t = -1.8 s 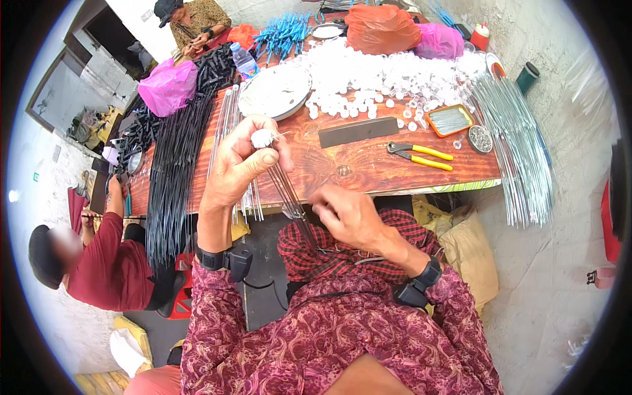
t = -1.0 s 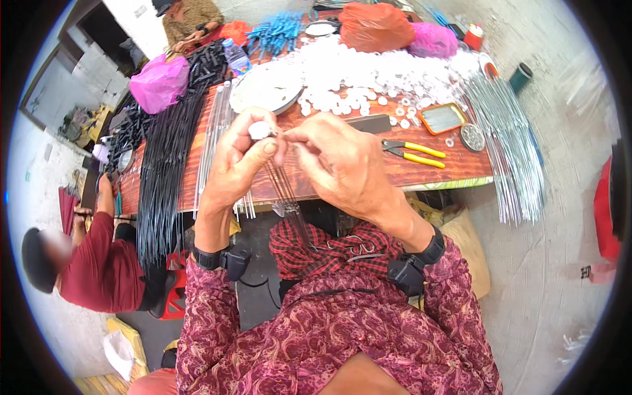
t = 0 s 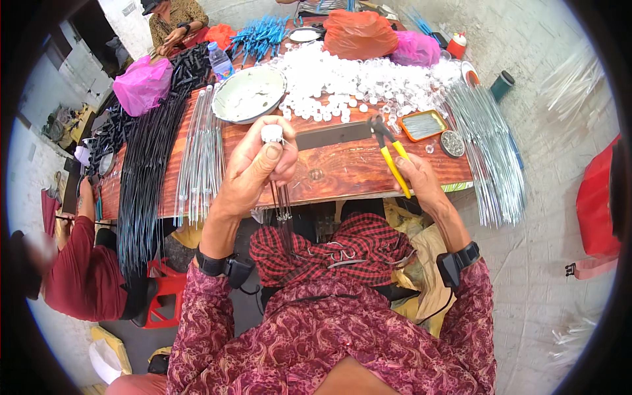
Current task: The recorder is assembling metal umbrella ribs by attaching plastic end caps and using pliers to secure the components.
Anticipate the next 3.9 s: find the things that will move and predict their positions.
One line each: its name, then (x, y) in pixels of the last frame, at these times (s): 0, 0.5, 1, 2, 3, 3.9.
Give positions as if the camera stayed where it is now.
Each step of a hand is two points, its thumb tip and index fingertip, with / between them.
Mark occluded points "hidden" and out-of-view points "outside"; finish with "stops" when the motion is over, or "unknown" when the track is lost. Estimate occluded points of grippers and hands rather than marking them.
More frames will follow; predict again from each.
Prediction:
yellow-handled pliers: (389, 150) (339, 181) (343, 177) (341, 177) (349, 157) (356, 174)
left hand: (276, 144)/(294, 135) (262, 143)/(298, 120) (280, 141)/(309, 126) (268, 141)/(301, 133) (290, 136)/(306, 127) (303, 144)/(317, 127)
right hand: (398, 159)/(394, 174) (354, 189)/(357, 218) (352, 193)/(370, 222) (353, 194)/(347, 204) (365, 177)/(360, 157) (382, 166)/(363, 204)

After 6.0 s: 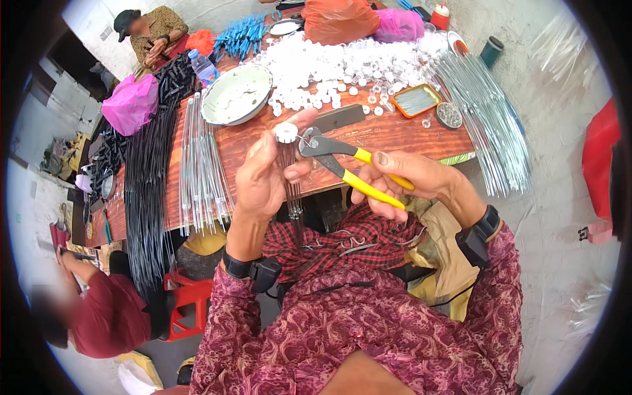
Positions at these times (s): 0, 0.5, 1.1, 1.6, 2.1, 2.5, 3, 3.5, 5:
metal umbrella rib bundle with white cap: (292, 190) (287, 191) (287, 195) (284, 193) (285, 195) (279, 190) (281, 191) (286, 194) (274, 190)
yellow-handled pliers: (352, 164) (344, 158) (340, 168) (337, 167) (337, 175) (337, 178) (337, 181) (331, 175) (301, 183)
left hand: (270, 132)/(310, 116) (285, 145)/(300, 121) (281, 146)/(298, 126) (278, 146)/(295, 119) (273, 150)/(293, 122) (239, 131)/(288, 116) (240, 127)/(292, 121) (249, 127)/(299, 124) (230, 132)/(273, 122)
right hand: (376, 150)/(355, 199) (365, 189)/(363, 168) (357, 197)/(342, 188) (357, 199)/(333, 190) (343, 178)/(342, 220) (340, 197)/(343, 211) (344, 196)/(335, 203) (341, 183)/(322, 197) (311, 176)/(290, 220)

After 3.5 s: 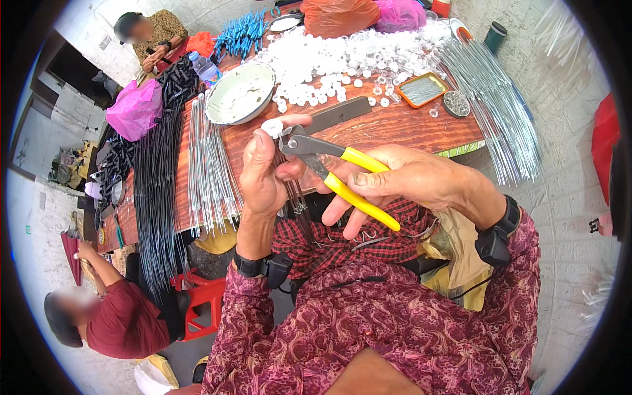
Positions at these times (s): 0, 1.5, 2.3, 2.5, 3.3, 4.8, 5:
metal umbrella rib bundle with white cap: (293, 190) (281, 186) (277, 183) (283, 179) (285, 178) (303, 184) (305, 180)
yellow-handled pliers: (338, 168) (308, 177) (446, 99) (460, 98) (451, 97) (354, 151) (344, 163)
left hand: (252, 124)/(304, 118) (235, 130)/(277, 117) (222, 128)/(257, 112) (228, 124)/(262, 110) (234, 130)/(278, 118) (318, 131)/(323, 130) (321, 137)/(322, 138)
right hand: (348, 175)/(330, 190) (317, 170)/(298, 215) (442, 110)/(445, 108) (463, 108)/(464, 108) (455, 104)/(457, 103) (346, 148)/(358, 131) (339, 156)/(351, 135)

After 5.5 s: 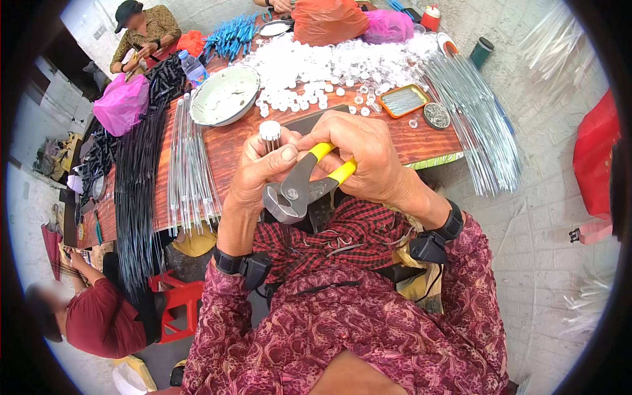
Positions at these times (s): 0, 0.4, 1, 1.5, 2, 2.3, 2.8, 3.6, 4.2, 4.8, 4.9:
metal umbrella rib bundle with white cap: (278, 186) (275, 189) (280, 191) (269, 186) (276, 178) (278, 183) (278, 194) (288, 193) (274, 189) (268, 174) (268, 170)
yellow-handled pliers: (320, 166) (314, 159) (312, 157) (425, 107) (446, 112) (399, 125) (344, 143) (358, 138) (320, 145) (306, 138) (307, 138)
left hand: (290, 151)/(291, 151) (284, 147)/(286, 147) (288, 140)/(287, 144) (261, 139)/(261, 144) (262, 137)/(273, 139) (249, 125)/(295, 112) (270, 141)/(302, 131) (287, 138)/(308, 130) (261, 127)/(282, 116) (242, 111)/(281, 102) (245, 114)/(280, 104)
right hand: (317, 158)/(306, 142) (305, 157)/(306, 139) (307, 152)/(311, 136) (419, 113)/(424, 115) (439, 112)/(442, 117) (396, 135)/(392, 143) (351, 162)/(364, 174) (368, 158)/(382, 162) (324, 156)/(335, 153) (307, 153)/(319, 172) (307, 154)/(317, 171)

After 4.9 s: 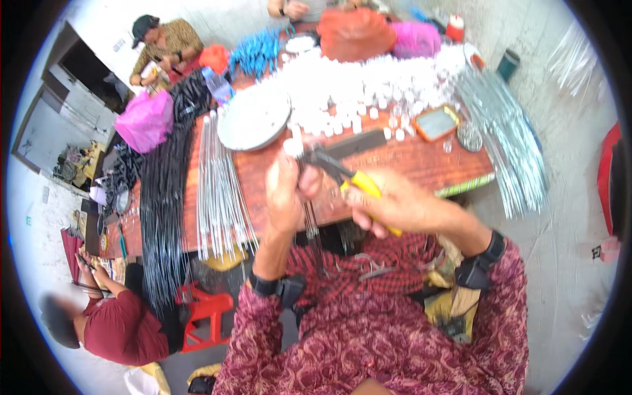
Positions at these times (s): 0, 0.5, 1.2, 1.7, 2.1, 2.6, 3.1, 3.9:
metal umbrella rib bundle with white cap: (308, 209) (321, 229) (268, 218) (405, 242) (357, 217) (319, 225) (303, 231) (298, 237)
yellow-handled pliers: (351, 182) (392, 167) (399, 165) stops
left hand: (283, 151)/(318, 137) (320, 185)/(342, 183) (135, 186)/(144, 182) (280, 220)/(303, 221) (312, 258)/(325, 272) (313, 228)/(304, 197) (294, 229)/(282, 211) (287, 230)/(265, 211)
right hand: (348, 194)/(358, 210) (392, 181)/(400, 164) (344, 241)/(341, 198) (428, 265)/(415, 256) (335, 224)/(347, 225) (292, 237)/(293, 211) (297, 256)/(305, 227) (294, 235)/(290, 218)

